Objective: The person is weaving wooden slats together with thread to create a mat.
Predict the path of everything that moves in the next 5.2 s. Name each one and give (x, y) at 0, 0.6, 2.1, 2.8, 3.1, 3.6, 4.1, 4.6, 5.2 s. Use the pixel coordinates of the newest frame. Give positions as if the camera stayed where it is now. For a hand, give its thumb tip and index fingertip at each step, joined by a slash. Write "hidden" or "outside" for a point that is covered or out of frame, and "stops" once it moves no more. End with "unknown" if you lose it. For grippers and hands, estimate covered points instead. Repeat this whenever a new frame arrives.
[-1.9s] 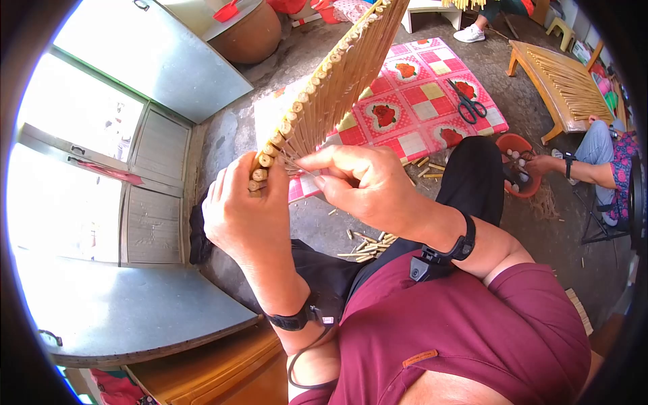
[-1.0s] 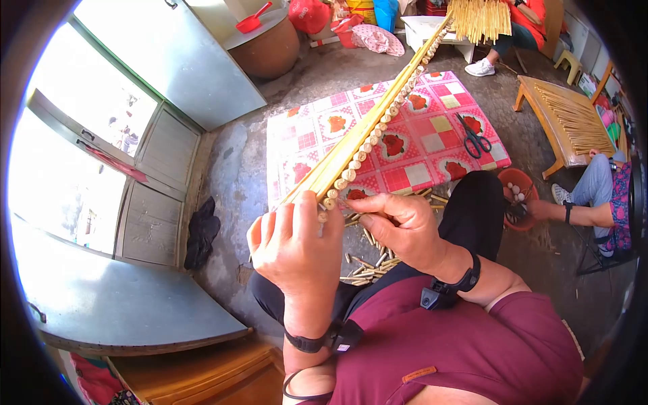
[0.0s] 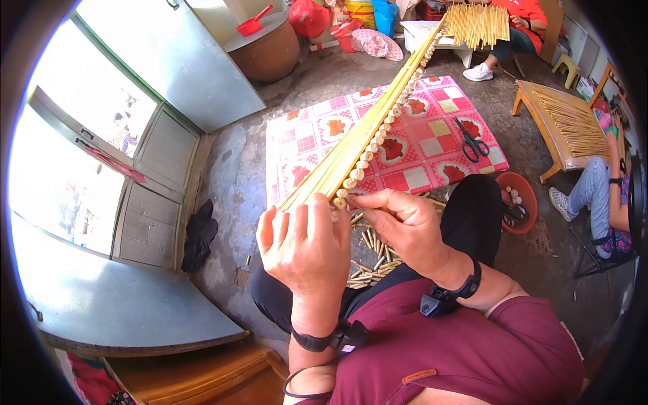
woven wooden slat mat: (364, 134) (366, 140) (343, 165) (345, 160) (350, 159) (364, 154) (367, 156) (361, 163) (348, 171)
threaded metal needle: (348, 200) hidden hidden (322, 200) (333, 187) (332, 203) (333, 199) (338, 193) (340, 216)
left hand: (330, 205)/(322, 205) (344, 212)/(334, 206) (331, 232)/(334, 230) (324, 225)/(332, 229) (333, 220)/(330, 218) (327, 210)/(330, 211) (328, 205)/(330, 204) (303, 230)/(313, 235) (318, 221)/(325, 220)
right hand: (365, 215)/(354, 203) (361, 201)/(361, 202) (345, 231)/(344, 228) (323, 199)/(327, 196) (332, 186)/(337, 185) (331, 192)/(334, 196) (334, 186)/(335, 191) (338, 189)/(338, 195) (344, 211)/(343, 211)

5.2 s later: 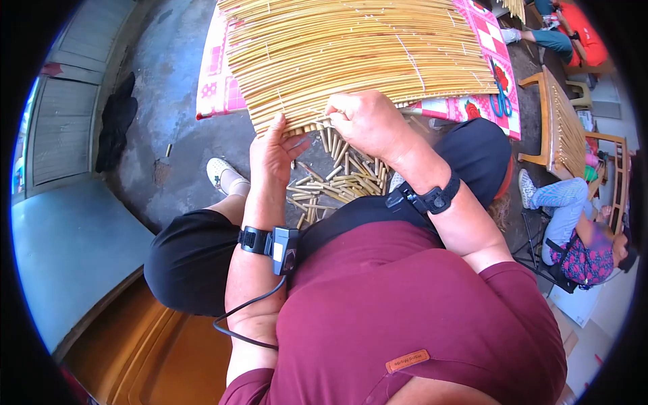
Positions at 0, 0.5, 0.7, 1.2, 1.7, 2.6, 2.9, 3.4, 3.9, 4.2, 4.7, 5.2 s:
woven wooden slat mat: (354, 51) (333, 53) (333, 53) (334, 52) (335, 50) (336, 48) (334, 47) (338, 46) (346, 45) (352, 46) stops
left hand: (279, 114)/(287, 113) (278, 115)/(290, 112) (276, 115)/(290, 112) (277, 115)/(289, 112) (277, 115)/(289, 111) (278, 114)/(287, 112) (278, 113)/(286, 112) (279, 114)/(287, 111) (279, 113)/(278, 113) (278, 117)/(278, 115) (280, 115)/(288, 110) (285, 110)/(309, 113)
right hand: (334, 113)/(332, 111) (320, 118)/(320, 117) (322, 117)/(323, 115) (321, 116)/(323, 115) (321, 115)/(321, 116) (312, 122)/(316, 116) (306, 121)/(310, 114) (330, 135)/(337, 128) (311, 122)/(303, 129) (305, 115)/(302, 122) (317, 113)/(314, 118) (316, 111)/(312, 120)

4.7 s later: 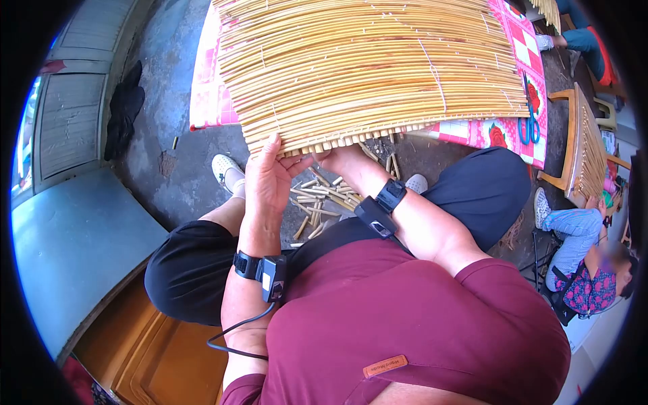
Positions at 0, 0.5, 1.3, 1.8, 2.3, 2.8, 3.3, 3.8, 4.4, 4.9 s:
woven wooden slat mat: (364, 63) (361, 63) (381, 52) hidden hidden hidden hidden (436, 87) (382, 73) (379, 78)
threaded metal needle: hidden hidden (349, 167) (577, 247) hidden hidden hidden (435, 215) (349, 183) (342, 183)
left hand: (274, 136)/(286, 126) (279, 131)/(307, 131) (288, 154)/(296, 122) unknown
right hand: (322, 122)/(319, 128) (320, 122)/(314, 133) (352, 159)/(350, 163) (569, 262)/(560, 250) unknown

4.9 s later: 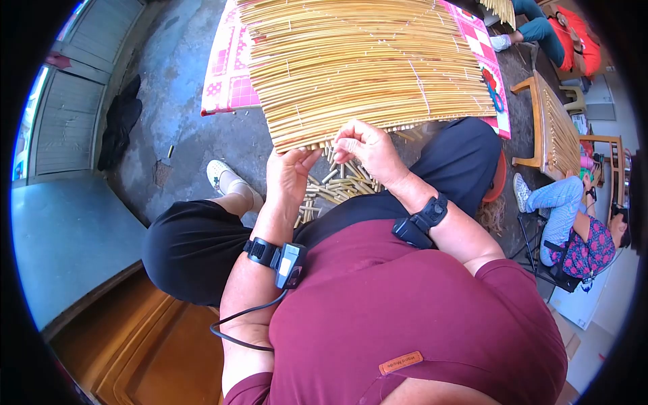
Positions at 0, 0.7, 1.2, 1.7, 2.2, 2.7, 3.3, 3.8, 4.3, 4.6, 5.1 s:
woven wooden slat mat: (360, 63) (362, 63) (362, 64) (367, 62) (368, 62) (404, 32) hidden hidden hidden hidden hidden
threaded metal needle: (339, 140) hidden hidden hidden hidden hidden (457, 33) hidden hidden hidden outside
left hand: (304, 148)/(300, 129) (302, 148)/(299, 128) (304, 147)/(302, 133) (292, 144)/(312, 109) (307, 140)/(316, 116) (312, 113)/(338, 73) unknown
right hand: (340, 141)/(337, 143) (338, 153)/(334, 151) (338, 158)/(334, 158) (340, 157)/(336, 157) (339, 166)/(337, 165) (460, 140)/(458, 129) (457, 66)/(451, 61) unknown

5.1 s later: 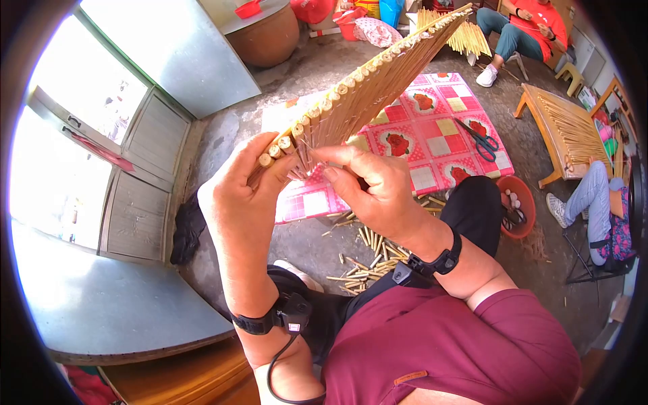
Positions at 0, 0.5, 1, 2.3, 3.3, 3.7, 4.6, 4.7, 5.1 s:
woven wooden slat mat: (364, 93) (373, 96) (377, 100) (385, 138) (381, 144) (380, 144) (376, 150) (370, 154) (360, 170)
threaded metal needle: (307, 147) (315, 152) (320, 157) (373, 214) (376, 221) hidden hidden hidden hidden
left hand: (287, 160)/(270, 136) (295, 165)/(276, 139) (299, 169)/(280, 145) (342, 221)/(334, 197) (352, 226)/(349, 204) (350, 228)/(348, 206) (347, 230)/(348, 216) (344, 235)/(347, 221) (344, 247)/(346, 229)
right hand: (329, 171)/(320, 151) (337, 179)/(326, 157) (343, 182)/(331, 158) (389, 223)/(376, 220) (388, 228)/(375, 224) (382, 222)/(370, 222) (375, 223)/(365, 219) (378, 231)/(367, 227) (392, 241)/(398, 249)

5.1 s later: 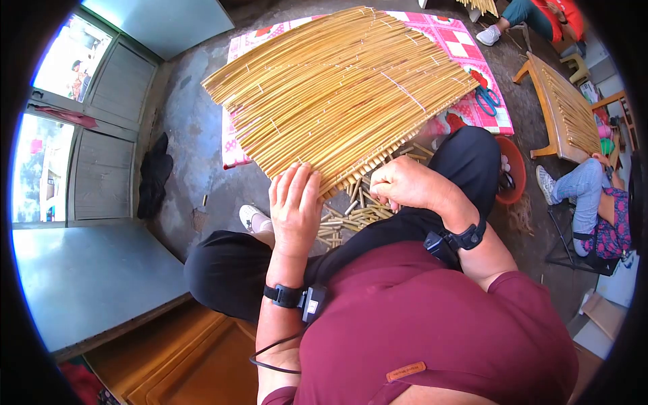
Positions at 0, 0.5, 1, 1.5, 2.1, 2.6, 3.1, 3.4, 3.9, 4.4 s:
woven wooden slat mat: (339, 99) (345, 35) outside outside (373, 2) (360, 18) (357, 19) (355, 20) stops
threaded metal needle: hidden (327, 140) (262, 27) (270, 29) (286, 41) (280, 61) (304, 95) (315, 105) (318, 94) (307, 87)
left hand: (314, 196)/(317, 172) (276, 130)/(266, 103) (275, 87)/(254, 59) (278, 87)/(257, 58) (284, 95)/(268, 59) (276, 106)/(260, 80) (275, 105)/(259, 84) (275, 101)/(258, 83) (285, 105)/(264, 87) (272, 101)/(253, 82)
right hand: (375, 191)/(381, 201) (340, 138)/(336, 134) (304, 68)/(300, 79) (310, 78)/(326, 85) (324, 80)/(335, 88) (317, 100)/(339, 110) (317, 102)/(335, 109) (330, 114)/(348, 114) (328, 100)/(351, 102) (322, 102)/(342, 105)

